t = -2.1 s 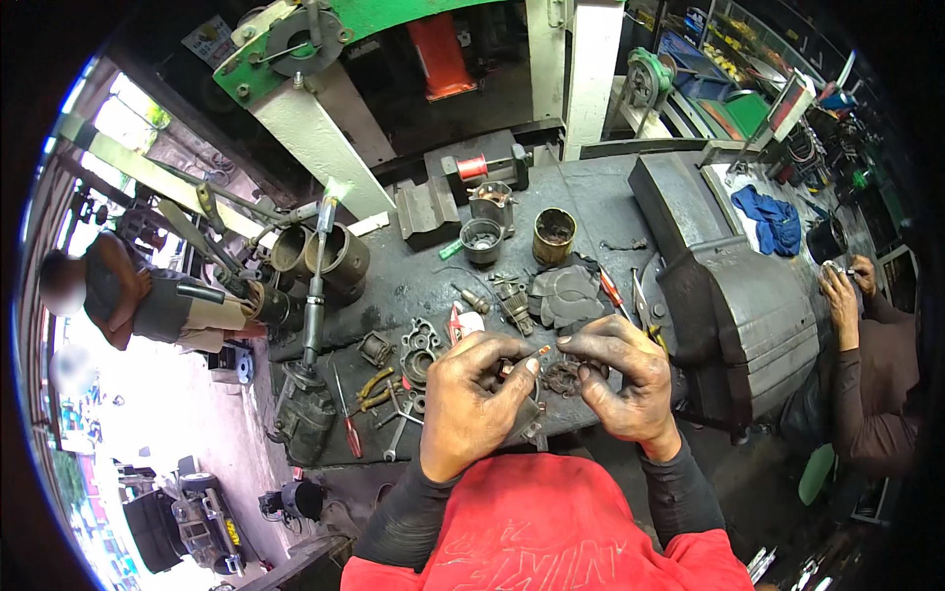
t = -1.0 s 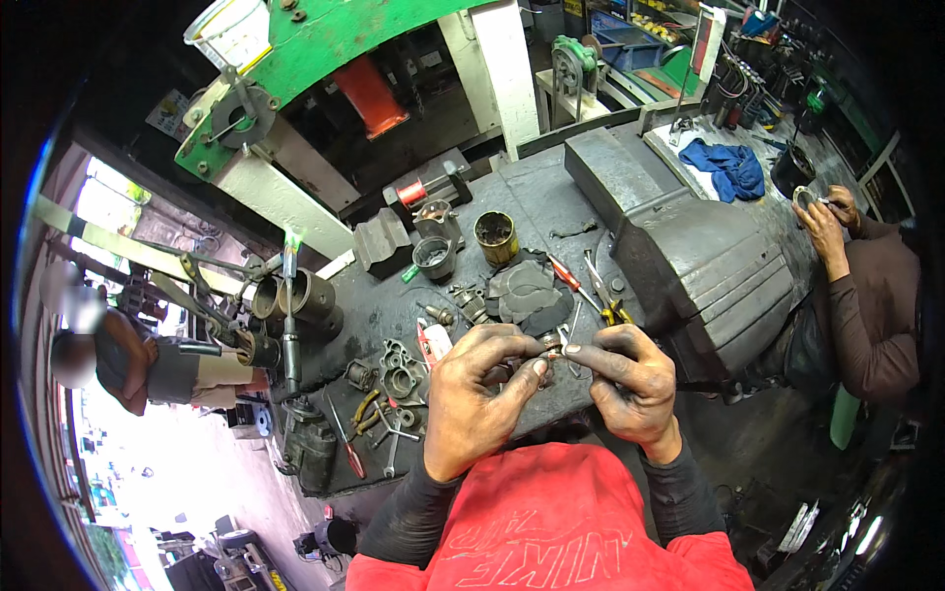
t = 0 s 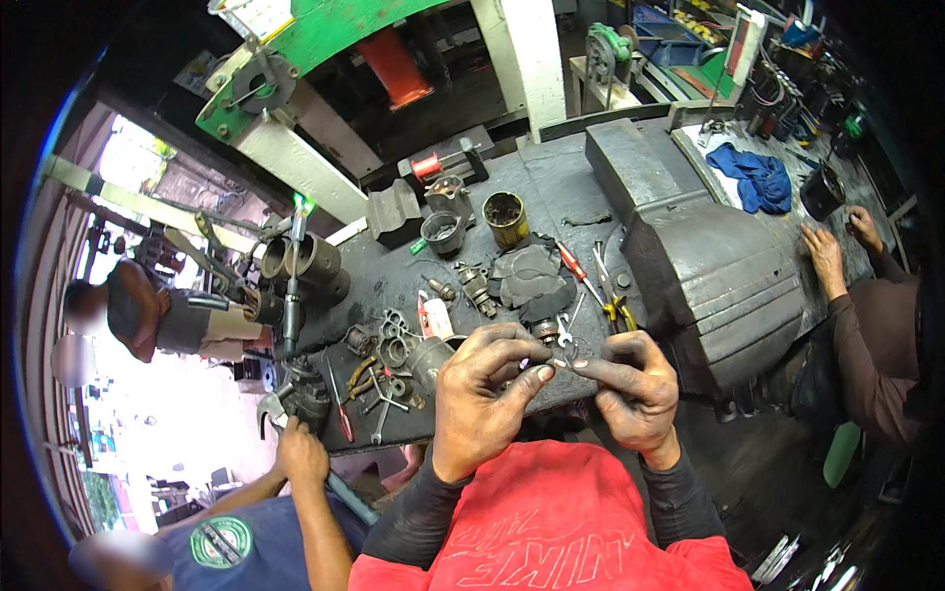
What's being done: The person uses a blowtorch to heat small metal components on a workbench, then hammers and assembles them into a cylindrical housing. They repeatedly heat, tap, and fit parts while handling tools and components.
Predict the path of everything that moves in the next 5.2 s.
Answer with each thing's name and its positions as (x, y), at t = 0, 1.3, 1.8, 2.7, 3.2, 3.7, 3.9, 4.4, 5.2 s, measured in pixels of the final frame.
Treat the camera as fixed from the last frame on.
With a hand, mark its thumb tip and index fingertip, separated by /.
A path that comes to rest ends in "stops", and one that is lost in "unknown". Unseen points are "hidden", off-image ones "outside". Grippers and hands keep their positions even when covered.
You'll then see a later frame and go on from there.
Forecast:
carbon brush with copper lead: (549, 363) hidden hidden hidden (546, 304) (554, 417) (543, 435) (586, 446) (635, 451)
left hand: (547, 374)/(543, 351) (549, 394)/(541, 374) (518, 323)/(512, 320) (511, 312)/(507, 310) (553, 313)/(525, 280) (568, 424)/(544, 377) (554, 447)/(538, 407) (584, 454)/(581, 412) (627, 465)/(627, 447)
right hand: (605, 389)/(582, 359) (543, 329)/(531, 272) (582, 329)/(587, 276) (611, 365)/(609, 318) (602, 341)/(607, 287) (583, 399)/(598, 344) (579, 430)/(605, 391) (610, 454)/(644, 402) (665, 456)/(659, 442)

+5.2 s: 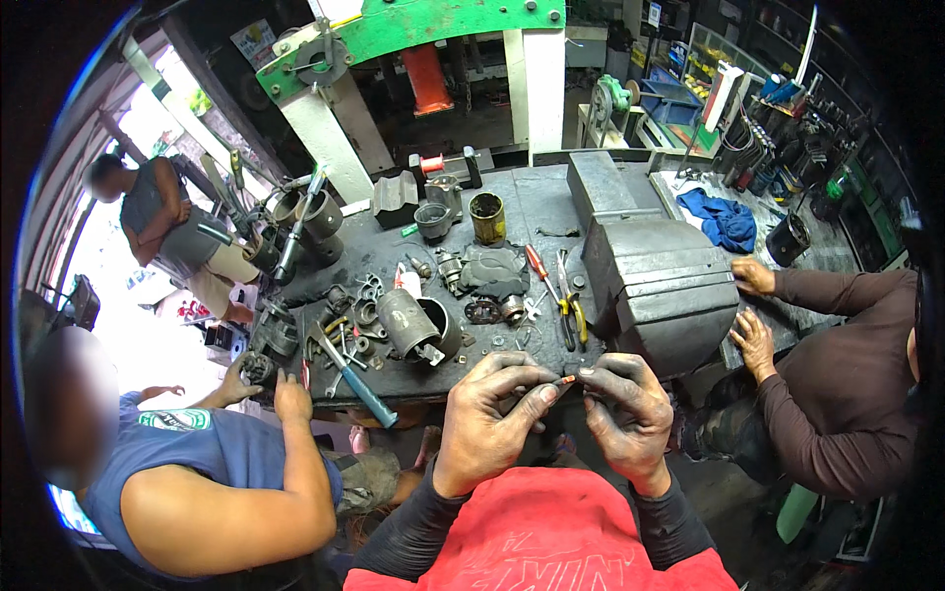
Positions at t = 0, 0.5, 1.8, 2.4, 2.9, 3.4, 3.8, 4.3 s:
carbon brush with copper lead: (561, 383) (561, 388) (569, 404) (569, 406) (561, 402) (468, 477) (462, 476) hidden
left hand: (552, 393)/(554, 379) (550, 400)/(553, 384) (559, 412)/(564, 405) (558, 411)/(562, 396) (549, 409)/(555, 407) (466, 474)/(468, 465) (460, 471)/(461, 464) (494, 379)/(490, 372)
right hand: (591, 400)/(583, 372) (593, 413)/(581, 378) (604, 416)/(592, 392) (609, 421)/(591, 407) (594, 399)/(582, 384) (506, 253)/(503, 207) (513, 259)/(503, 224) (562, 381)/(562, 357)

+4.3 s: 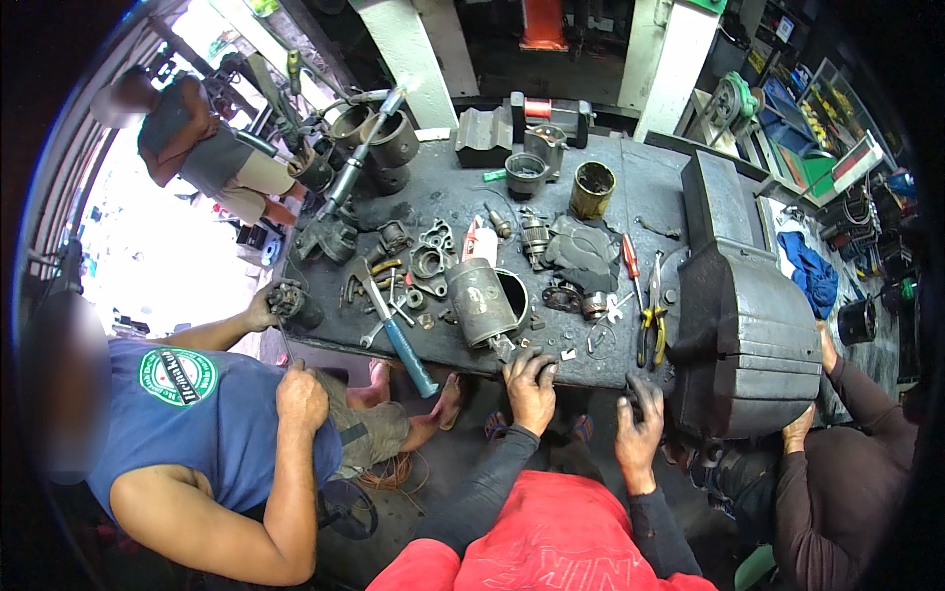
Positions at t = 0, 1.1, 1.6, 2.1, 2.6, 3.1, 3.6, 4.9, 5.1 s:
large copper-tipped soldering iron: (359, 154) (359, 154) (359, 154) (372, 142) (475, 161) (636, 337) (639, 365) (633, 363) (630, 361)
dark grey rag: (583, 254) (587, 238) (377, 196) (366, 193) (483, 261) (609, 397) (620, 413) stops
left hand: (550, 368)/(548, 360) (339, 244)/(334, 238) (355, 195)/(350, 191) (338, 222)/(339, 211) (449, 247)/(452, 243) (494, 183)/(500, 175) (609, 255)/(629, 250) (593, 264)/(630, 265) unknown
right hand: (623, 399)/(631, 374) (606, 236)/(617, 234) (398, 170)/(415, 189) (355, 174)/(373, 181) (473, 236)/(486, 210) (603, 393)/(610, 373) (611, 409)/(616, 394) (610, 402)/(618, 384) (609, 402)/(618, 382)

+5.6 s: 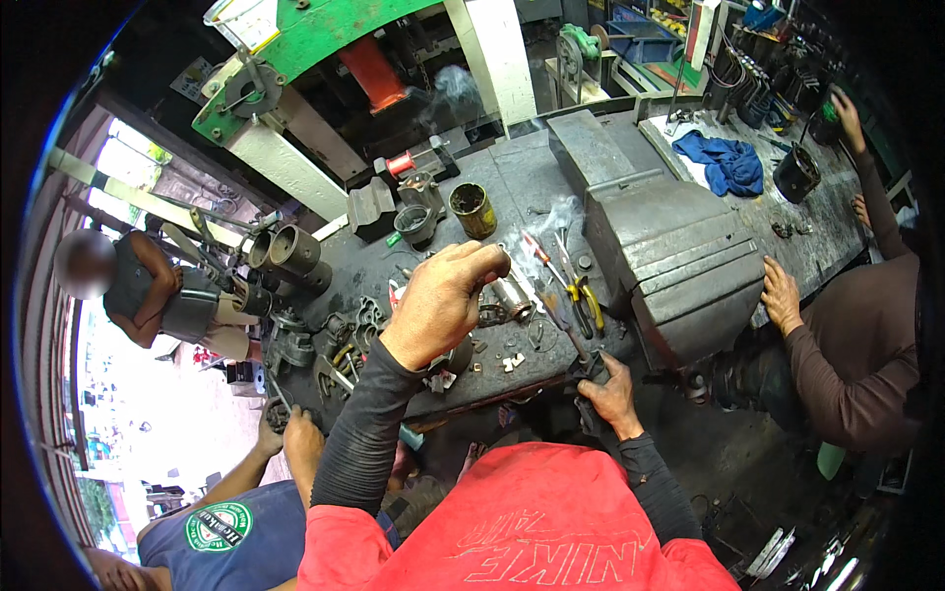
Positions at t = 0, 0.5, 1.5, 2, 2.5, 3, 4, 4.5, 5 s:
carbon brush with copper lead: hidden hidden hidden hidden (523, 346) (522, 339) (515, 336) (509, 325) (513, 318)
large copper-tipped soldering iron: (571, 338) (573, 341) (611, 368) (607, 370) (604, 369) (594, 367) (586, 372) stops
dark grey rag: (589, 384) (590, 385) (621, 417) (619, 417) (618, 415) (611, 414) (603, 417) stops
left hand: (470, 282)/(498, 270) (478, 284)/(504, 271) (498, 372)/(485, 363) (485, 385)/(478, 387) (535, 352)/(524, 338) (523, 353)/(516, 339) (515, 347)/(515, 323) (499, 338)/(505, 316) (499, 331)/(509, 310)
right hand: (579, 383)/(581, 365) (582, 385)/(584, 369) (615, 414)/(613, 401) (612, 416)/(610, 402) (611, 413)/(610, 399) (602, 412)/(600, 399) stops

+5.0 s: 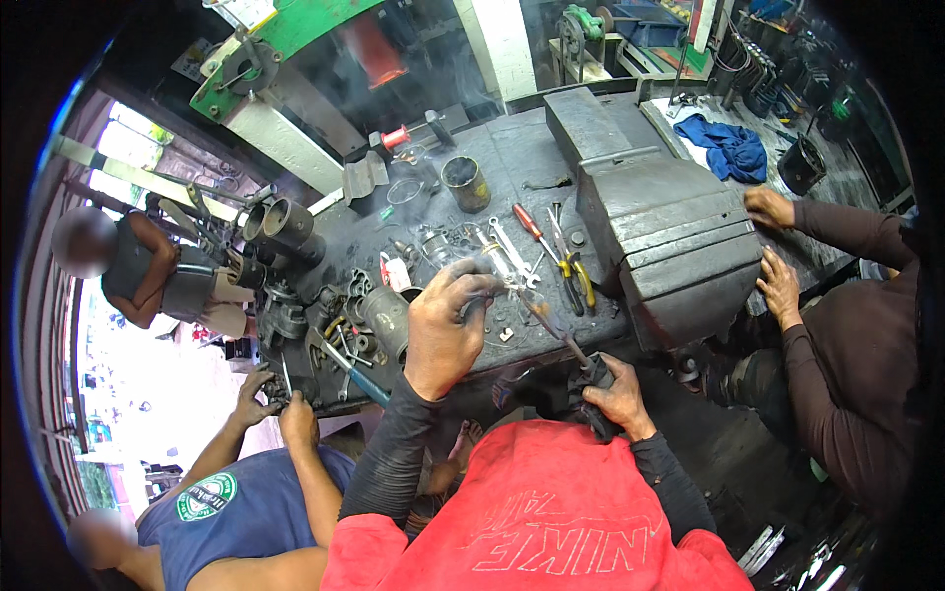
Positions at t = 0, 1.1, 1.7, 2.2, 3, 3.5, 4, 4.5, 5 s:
carbon brush with copper lead: (498, 290) (485, 287) (485, 290) (487, 300) (450, 404) (456, 376) (455, 365) stops
large copper-tipped soldering iron: (571, 343) (569, 338) (570, 341) (574, 343) (579, 370) (569, 336) (549, 318) (539, 309) (522, 291)
dark grey rag: (591, 392) (589, 385) (589, 385) (596, 388) (614, 409) (617, 390) (598, 346) (595, 329) (578, 301)
left hand: (482, 302)/(493, 280) (477, 282)/(489, 276) (481, 285)/(486, 276) (485, 293)/(490, 282) (453, 416)/(448, 398) (461, 385)/(449, 373) (463, 370)/(447, 361) (460, 365)/(446, 356) (457, 362)/(444, 354)
right hand: (585, 390)/(585, 378) (582, 385)/(580, 371) (583, 386)/(580, 369) (589, 392)/(587, 377) (600, 415)/(597, 391) (602, 376)/(607, 336) (583, 348)/(584, 310) (587, 343)/(583, 296) (602, 309)/(567, 260)

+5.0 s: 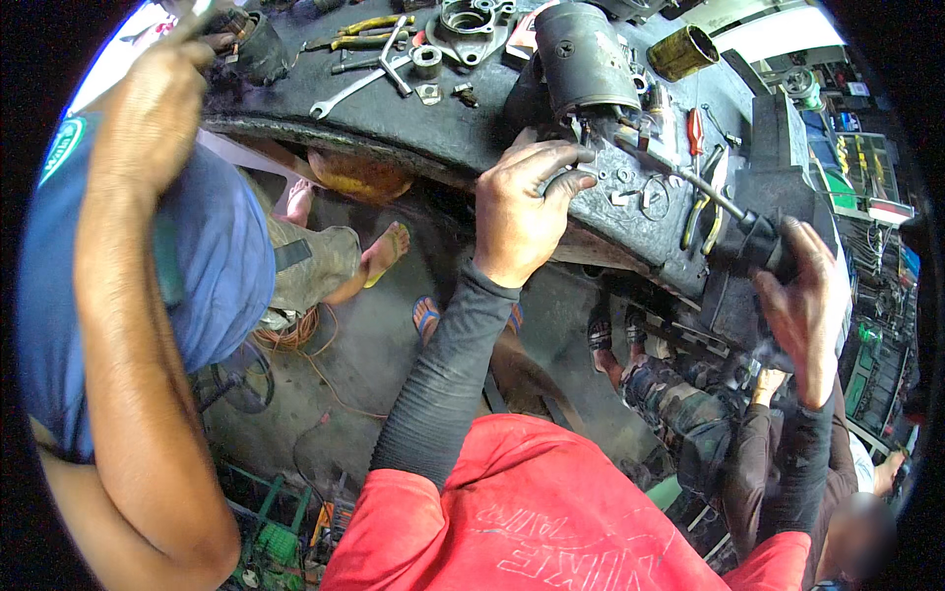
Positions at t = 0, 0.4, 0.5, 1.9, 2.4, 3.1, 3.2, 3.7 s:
carbon brush with copper lead: (586, 170) (585, 168) (594, 165) (608, 159) stops
large copper-tipped soldering iron: (701, 185) (726, 156) (731, 151) (786, 125) (798, 125) (793, 116) (792, 118) (793, 138)
dark grey rag: (753, 251) (802, 210) (812, 207) (876, 194) (887, 199) (887, 194) (887, 194) (880, 213)
left hand: (586, 178)/(583, 155) (592, 178)/(585, 154) (597, 178)/(588, 154) (603, 168)/(593, 149) stops
right hand: (766, 279)/(786, 219) (813, 223)/(811, 175) (828, 227)/(818, 163) (841, 347)/(848, 314) (833, 374)/(842, 348) (825, 395)/(834, 375) (824, 397)/(833, 377) (820, 404)/(829, 386)

